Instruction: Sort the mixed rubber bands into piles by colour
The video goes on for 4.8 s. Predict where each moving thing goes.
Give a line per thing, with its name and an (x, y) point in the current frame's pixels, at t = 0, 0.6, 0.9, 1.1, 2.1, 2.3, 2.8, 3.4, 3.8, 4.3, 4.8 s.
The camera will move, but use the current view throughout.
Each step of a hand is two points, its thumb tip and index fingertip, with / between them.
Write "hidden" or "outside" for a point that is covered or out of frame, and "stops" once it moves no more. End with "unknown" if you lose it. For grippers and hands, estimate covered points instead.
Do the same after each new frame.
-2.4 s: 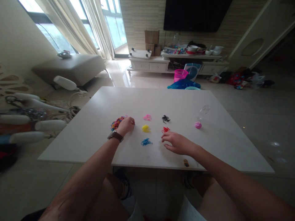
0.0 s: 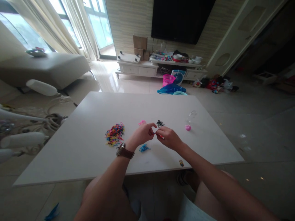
small bunch of red rubber bands: hidden hidden hidden hidden hidden hidden hidden hidden (120, 137) (126, 136) (133, 135)
blue rubber band: hidden (151, 135) (151, 136) (150, 136) (145, 146) (144, 147) hidden hidden hidden hidden hidden
left hand: (151, 135)/(158, 130) (140, 134)/(145, 132) (142, 134)/(144, 133) (148, 135)/(150, 136) (141, 145)/(145, 147) (140, 145)/(145, 147) (117, 134)/(116, 136) (116, 140)/(118, 138) (118, 140)/(119, 139) (118, 134)/(118, 136) (121, 130)/(120, 130)
right hand: (158, 134)/(157, 137) (155, 135)/(154, 139) (154, 135)/(154, 139) (154, 136)/(153, 139) (165, 131)/(164, 133) (165, 132)/(164, 134) (165, 133)/(165, 135) (168, 136)/(168, 138) (168, 137)/(169, 138) (169, 139)/(169, 141) (169, 143)/(169, 145)

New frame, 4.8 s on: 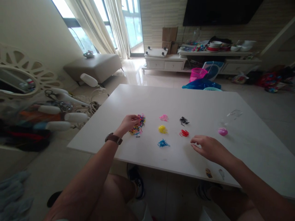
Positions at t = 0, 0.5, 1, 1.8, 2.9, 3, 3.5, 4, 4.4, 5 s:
small bunch of red rubber bands: (153, 128) (161, 128) (176, 137) (182, 142) (178, 140) (178, 140) (184, 136) (181, 138) (181, 137) (184, 135)
left hand: (142, 121)/(140, 121) (161, 127)/(161, 126) (177, 139)/(176, 137) (185, 143)/(181, 139) (178, 139)/(175, 135) (178, 139)/(175, 135) (147, 124)/(147, 122) (178, 140)/(178, 134) (182, 141)/(180, 138) (163, 129)/(163, 126)
right hand: (193, 144)/(192, 147) (186, 145)/(186, 147) (182, 139)/(179, 134) (183, 143)/(181, 143) (182, 141)/(180, 142) (183, 141)/(180, 142) (188, 140)/(185, 141) (182, 139)/(181, 139) (182, 139)/(183, 139) (184, 138)/(185, 137)

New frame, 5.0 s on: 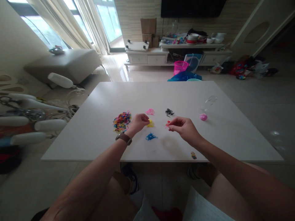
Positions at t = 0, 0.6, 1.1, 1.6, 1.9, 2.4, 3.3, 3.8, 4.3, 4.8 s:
pink rubber band: hidden (164, 126) (154, 117) (151, 112) (147, 113) hidden hidden hidden hidden hidden
left hand: (150, 123)/(149, 120) (164, 129)/(164, 125) (158, 119)/(155, 118) (151, 112)/(150, 110) (147, 114)/(147, 112) (128, 113)/(129, 111) (122, 124)/(124, 121) (120, 120)/(121, 118) (122, 119)/(122, 118) (121, 125)/(121, 125)
right hand: (168, 127)/(169, 126) (167, 127)/(169, 127) (168, 123)/(170, 122) (168, 122)/(170, 122) (170, 121)/(170, 120) (172, 124)/(171, 123) (173, 127)/(171, 127) (174, 128)/(173, 128) (173, 129)/(171, 129) (173, 130)/(172, 130)

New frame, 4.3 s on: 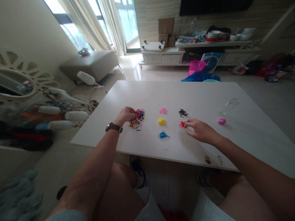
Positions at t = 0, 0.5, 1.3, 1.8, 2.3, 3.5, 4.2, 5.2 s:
left hand: (136, 116)/(136, 115) (135, 121)/(135, 121) (136, 120)/(135, 121) (136, 125)/(138, 122) (136, 120)/(136, 121) (139, 122)/(138, 122) (138, 120)/(138, 121) (135, 119)/(137, 119)

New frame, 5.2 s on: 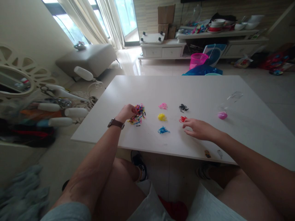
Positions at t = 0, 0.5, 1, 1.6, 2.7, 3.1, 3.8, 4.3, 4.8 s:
black rubber band: hidden hidden hidden (152, 119) (164, 127) (166, 127) (171, 127) (183, 111) (182, 108)
left hand: (134, 115)/(137, 115) (138, 115)/(138, 114) (139, 117)/(142, 116) (150, 120)/(152, 118) (163, 129)/(164, 125) (166, 129)/(167, 125) (172, 130)/(170, 124) (169, 123)/(166, 121) (171, 124)/(168, 122)
right hand: (185, 130)/(183, 131) (185, 131)/(183, 131) (185, 131)/(184, 132) (185, 131)/(184, 132) (184, 133)/(183, 134) (181, 133)/(179, 132) (175, 135)/(170, 133) (185, 116)/(183, 113) (182, 116)/(180, 114)

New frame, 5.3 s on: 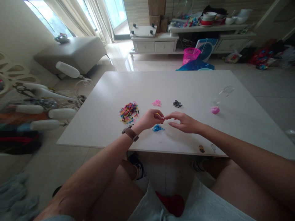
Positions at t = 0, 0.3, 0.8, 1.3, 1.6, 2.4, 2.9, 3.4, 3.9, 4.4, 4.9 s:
red rubber band: (164, 119) (167, 119) (178, 115) hidden hidden hidden hidden hidden hidden hidden hidden
yellow rubber band: hidden hidden hidden hidden hidden hidden (170, 118) (170, 116) (171, 117) (169, 118) (153, 113)
blue rubber band: hidden hidden hidden hidden hidden (140, 106) (167, 111) (164, 107) (165, 111) (166, 117) (162, 115)
left hand: (164, 122)/(164, 119) (164, 123)/(164, 120) (135, 107)/(134, 106) (131, 120)/(130, 119) (129, 114)/(127, 115) (142, 110)/(141, 110) (172, 115)/(169, 114) (169, 111)/(166, 110) (167, 114)/(165, 112) (171, 119)/(169, 119) (154, 111)/(153, 112)
right hand: (170, 123)/(163, 120) (173, 120)/(169, 121) (179, 117)/(177, 118) (179, 119)/(176, 120) (179, 121)/(177, 122) (178, 125)/(174, 125) (174, 125)/(167, 121) (176, 124)/(169, 120) (176, 125)/(169, 121) (176, 126)/(168, 124) (176, 126)/(170, 123)

